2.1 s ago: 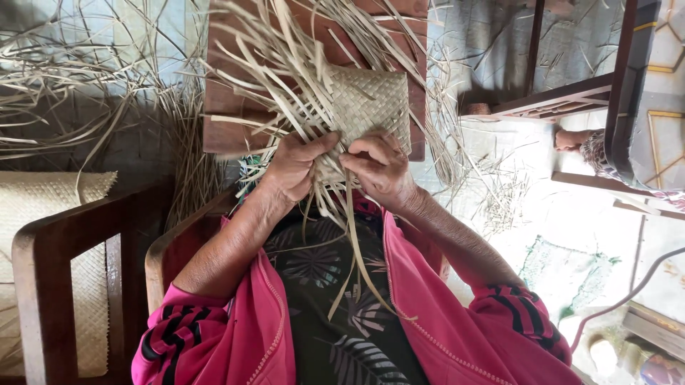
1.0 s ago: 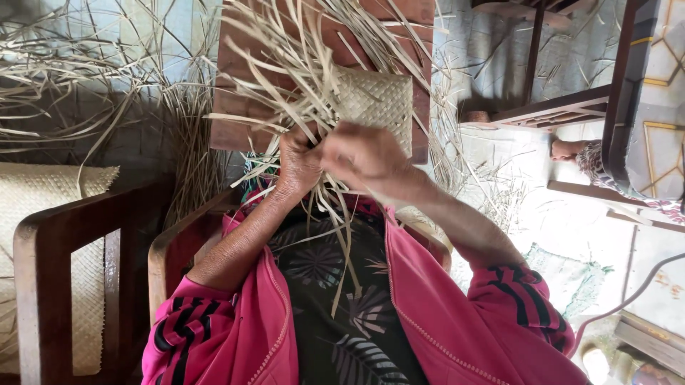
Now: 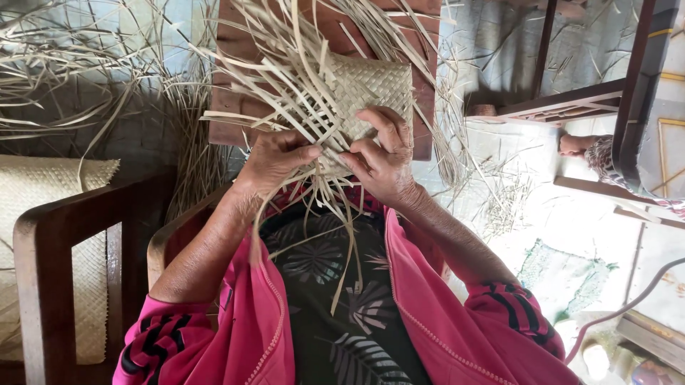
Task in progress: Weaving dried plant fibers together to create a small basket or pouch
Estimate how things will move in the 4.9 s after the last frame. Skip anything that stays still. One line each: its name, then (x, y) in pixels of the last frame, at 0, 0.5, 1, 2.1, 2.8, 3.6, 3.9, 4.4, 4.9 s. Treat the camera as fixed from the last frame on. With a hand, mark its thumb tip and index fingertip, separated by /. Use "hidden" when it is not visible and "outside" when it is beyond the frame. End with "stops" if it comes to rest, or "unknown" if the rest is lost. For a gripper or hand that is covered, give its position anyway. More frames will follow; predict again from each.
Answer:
left hand: (316, 155)/(312, 163) (326, 156)/(328, 149) (328, 152)/(332, 146) (329, 138)/(330, 136) (328, 136)/(326, 145) (338, 140)/(341, 140) (345, 136)/(345, 136) (345, 142)/(340, 147) (332, 131)/(339, 137)
right hand: (337, 149)/(354, 151) (319, 158)/(327, 152) (321, 140)/(314, 137) (337, 133)/(331, 132) (355, 136)/(335, 117) (349, 135)/(347, 139) (330, 118)/(327, 119) (346, 130)/(342, 116) (348, 140)/(349, 144)

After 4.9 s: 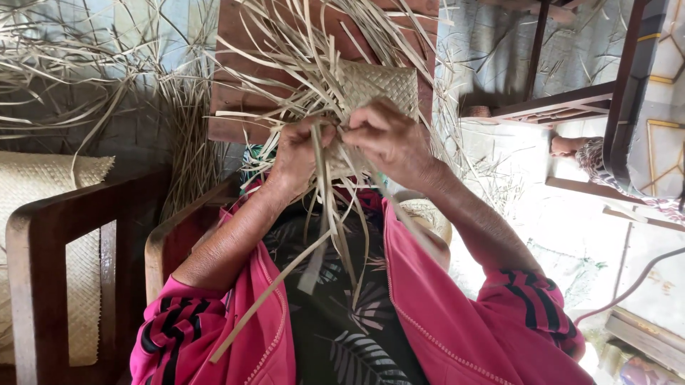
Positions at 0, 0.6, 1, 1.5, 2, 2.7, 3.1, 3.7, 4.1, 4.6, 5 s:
left hand: (334, 129)/(340, 134) (352, 138)/(350, 135) (340, 133)/(333, 146) (351, 128)/(343, 145) (343, 134)/(342, 134) (348, 127)/(333, 123) (339, 119)/(327, 127) (323, 108)/(318, 140) (311, 133)/(315, 136) (312, 153)/(312, 157) (311, 140)/(305, 140)
right hand: (349, 138)/(350, 142) (344, 121)/(340, 117) (355, 118)/(346, 119) (347, 140)/(353, 138) (359, 162)/(356, 164) (349, 129)/(331, 117) (340, 134)/(346, 132) (322, 183)/(324, 177) (394, 87)/(411, 55) (384, 95)/(408, 60) (421, 82)/(433, 67)

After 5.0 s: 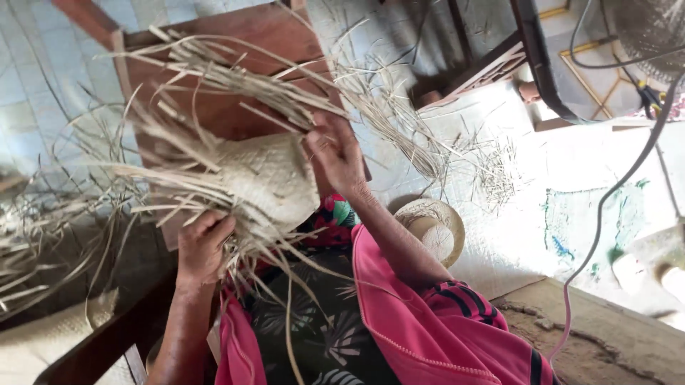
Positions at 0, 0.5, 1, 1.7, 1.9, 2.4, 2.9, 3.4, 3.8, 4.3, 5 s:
partly woven straw pouch: (265, 184) (260, 172) (251, 169) (239, 186) (239, 186) (239, 186) (239, 186) (239, 186) (234, 197) (255, 179) (265, 177)
single dried fiber strip: hidden (345, 80) (324, 69) (147, 281) (148, 267) (143, 307) (209, 257) (245, 279) (88, 302) (193, 241) (223, 225)
left hand: (239, 223)/(235, 225) (232, 211)/(225, 213) (205, 215)/(199, 214) (180, 262)/(188, 262) (194, 255)/(194, 255) (205, 272)/(207, 264) (171, 257)/(180, 259) (117, 282)/(99, 266) (96, 299)/(91, 304) (195, 248)/(188, 242) (233, 217)/(230, 217)
right hand: (312, 132)/(320, 112) (340, 93)/(344, 90) (348, 84)/(352, 102) (224, 249)/(233, 270) (232, 241)/(239, 256) (231, 256)/(240, 256) (272, 254)/(278, 265) (273, 278)/(284, 281) (219, 187)/(201, 185) (246, 233)/(242, 245) (255, 245)/(252, 248)

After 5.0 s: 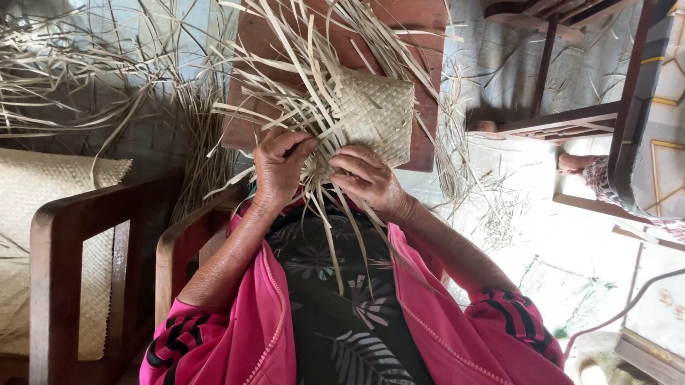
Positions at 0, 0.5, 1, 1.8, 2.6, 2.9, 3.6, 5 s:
partly woven straw pouch: (364, 118) (364, 117) (364, 123) (361, 125) (364, 128) (372, 126) (361, 123) (370, 138)
left hand: (318, 140)/(314, 138) (323, 144)/(323, 138) (318, 148)/(319, 151) (320, 150)/(321, 155) (320, 148)/(330, 145) (320, 149)/(324, 144) (320, 135)/(320, 143) (333, 144)/(329, 150)
right hand: (330, 176)/(327, 177) (332, 177)/(328, 178) (353, 149)/(338, 133) (331, 141)/(321, 138) (322, 143)/(324, 147) (323, 143)/(322, 145) (324, 148)/(317, 139) (332, 138)/(337, 135)

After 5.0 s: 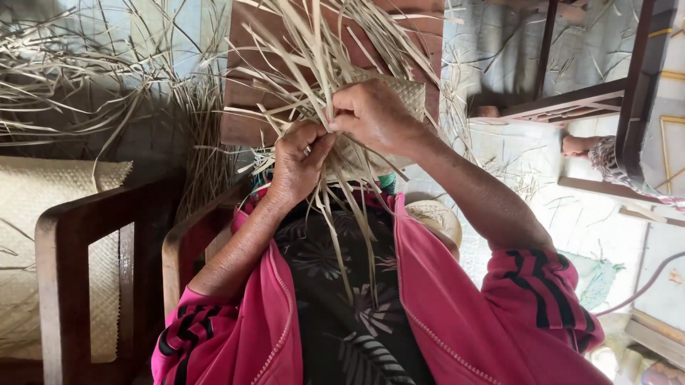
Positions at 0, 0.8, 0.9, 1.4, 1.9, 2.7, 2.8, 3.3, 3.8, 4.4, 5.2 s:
left hand: (335, 134)/(331, 140) (339, 143)/(341, 144) (344, 142)/(346, 140) (340, 144)/(337, 141) (336, 140)/(337, 133) (339, 145)/(341, 138) (339, 141)/(338, 138) (336, 135)/(334, 147) (348, 143)/(346, 138) stops
right hand: (333, 129)/(338, 125) (347, 143)/(342, 142) (347, 141)/(344, 141) (326, 124)/(325, 126) (338, 128)/(334, 125) (334, 131)/(336, 130) (334, 128)/(334, 128) (351, 141)/(348, 145) (350, 149)/(356, 133) (346, 134)/(350, 139) (334, 122)/(335, 122)

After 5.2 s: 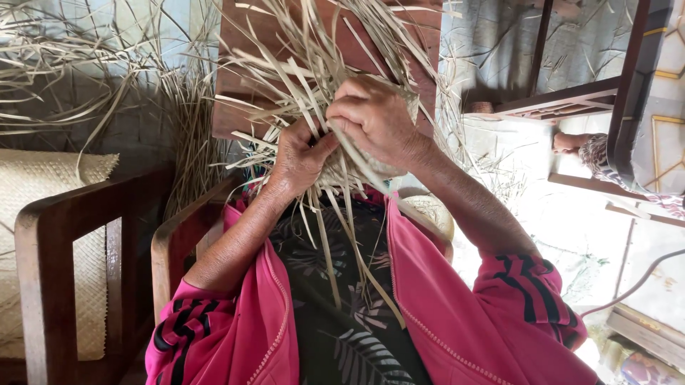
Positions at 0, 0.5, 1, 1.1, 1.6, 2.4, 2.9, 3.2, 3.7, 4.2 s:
left hand: (343, 135)/(343, 133) (338, 133)/(337, 137) (347, 151)/(304, 157) (347, 151)/(305, 163) (339, 137)/(335, 148) (354, 141)/(352, 143) (346, 146)/(336, 139) (346, 142)/(328, 140) (346, 134)/(338, 130) (328, 139)/(325, 153)
right hand: (331, 116)/(333, 115) (330, 127)/(337, 119) (320, 111)/(331, 115) (320, 112)/(331, 113) (350, 149)/(354, 152) (349, 150)/(347, 138) (345, 150)/(333, 136) (343, 145)/(329, 138) (304, 232)/(295, 230) (356, 147)/(355, 147)

